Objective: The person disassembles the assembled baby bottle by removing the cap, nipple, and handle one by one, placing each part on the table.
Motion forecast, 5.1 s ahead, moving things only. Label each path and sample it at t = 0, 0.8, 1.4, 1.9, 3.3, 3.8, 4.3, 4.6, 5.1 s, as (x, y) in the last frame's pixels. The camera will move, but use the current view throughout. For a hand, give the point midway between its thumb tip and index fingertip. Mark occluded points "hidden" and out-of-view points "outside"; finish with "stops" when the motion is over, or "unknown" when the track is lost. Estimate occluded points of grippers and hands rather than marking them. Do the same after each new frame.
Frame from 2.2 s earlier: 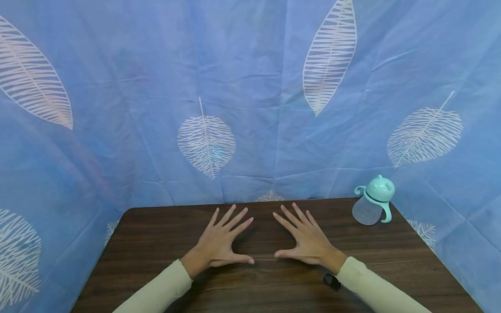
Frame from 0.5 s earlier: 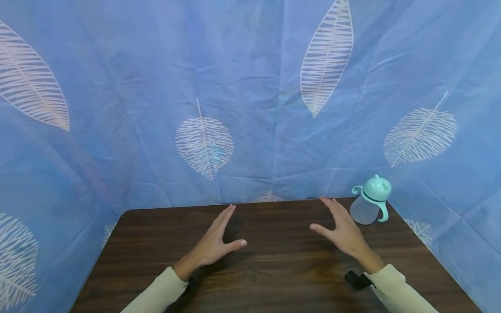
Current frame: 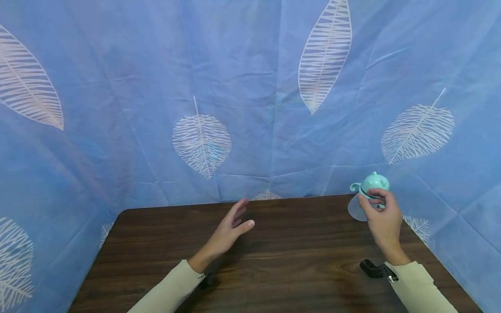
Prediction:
clear baby bottle with mint handles: (362, 203) (362, 203) (364, 201) (360, 203) (308, 219) (296, 224) (280, 232) (271, 235) (263, 235)
mint domed bottle cap with ears: (376, 183) (376, 183) (375, 185) (369, 187) (313, 201) (299, 206) (282, 214) (272, 218) (264, 217)
left hand: (255, 208) (285, 200) (302, 206) (308, 209) (301, 207) (289, 212) (270, 223) (260, 227) (251, 229)
right hand: (370, 193) (385, 191) (378, 195) (373, 197) (319, 209) (305, 214) (287, 221) (277, 224) (269, 223)

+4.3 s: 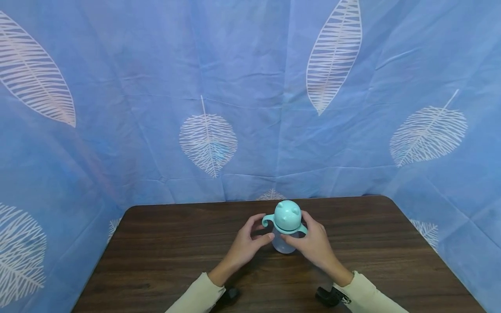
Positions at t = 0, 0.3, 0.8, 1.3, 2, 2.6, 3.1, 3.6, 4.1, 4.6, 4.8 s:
clear baby bottle with mint handles: (285, 233) (276, 236) (267, 236) stops
mint domed bottle cap with ears: (287, 215) (277, 218) (269, 217) (269, 217) stops
left hand: (274, 223) (265, 227) (256, 229) (255, 229) (268, 220) (279, 219) stops
right hand: (292, 221) (281, 224) (273, 224) (274, 224) (282, 216) (272, 210) (268, 212) stops

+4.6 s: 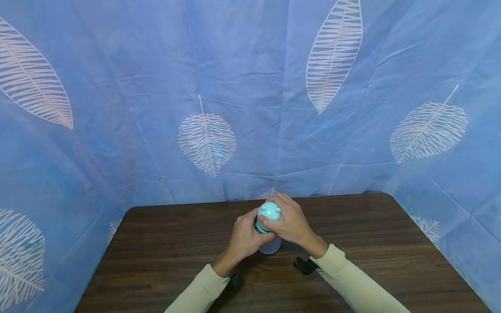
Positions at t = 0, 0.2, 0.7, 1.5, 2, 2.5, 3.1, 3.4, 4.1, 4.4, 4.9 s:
right hand: (267, 211) (267, 211) (267, 212) (267, 210) (269, 206) (276, 217) stops

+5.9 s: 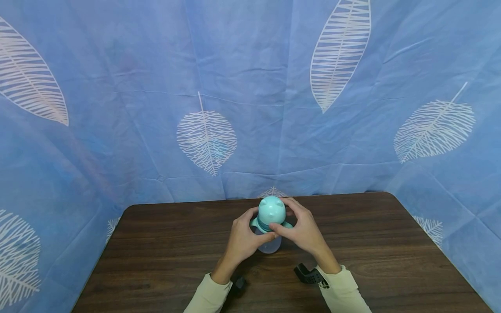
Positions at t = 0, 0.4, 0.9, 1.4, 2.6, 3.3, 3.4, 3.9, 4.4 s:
mint domed bottle cap with ears: (272, 210) (273, 208) (277, 206) (282, 203) (289, 199) (305, 195) (307, 194) (317, 194) (321, 196)
right hand: (277, 212) (279, 209) (283, 207) (288, 205) (296, 201) (312, 197) (315, 196) (324, 194) (329, 194)

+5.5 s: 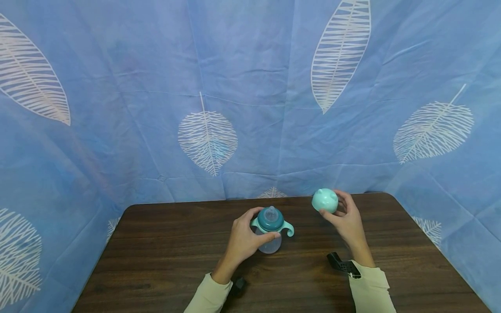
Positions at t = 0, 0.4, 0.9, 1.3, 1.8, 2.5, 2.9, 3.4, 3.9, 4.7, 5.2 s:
mint domed bottle cap with ears: (325, 202) (327, 204) (327, 207) (326, 210) (326, 213) (326, 215) (326, 217) stops
right hand: (333, 199) (334, 201) (335, 205) (333, 210) (333, 212) (334, 214) (334, 217) stops

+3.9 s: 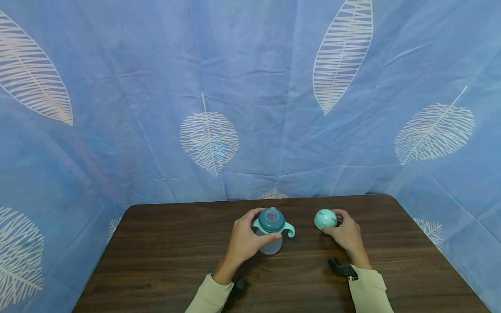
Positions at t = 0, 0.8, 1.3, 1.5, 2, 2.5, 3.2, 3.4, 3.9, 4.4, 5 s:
right hand: (334, 220) (334, 221) (334, 219) (334, 218) (333, 211) (323, 204) (292, 213) (285, 216) (276, 217) stops

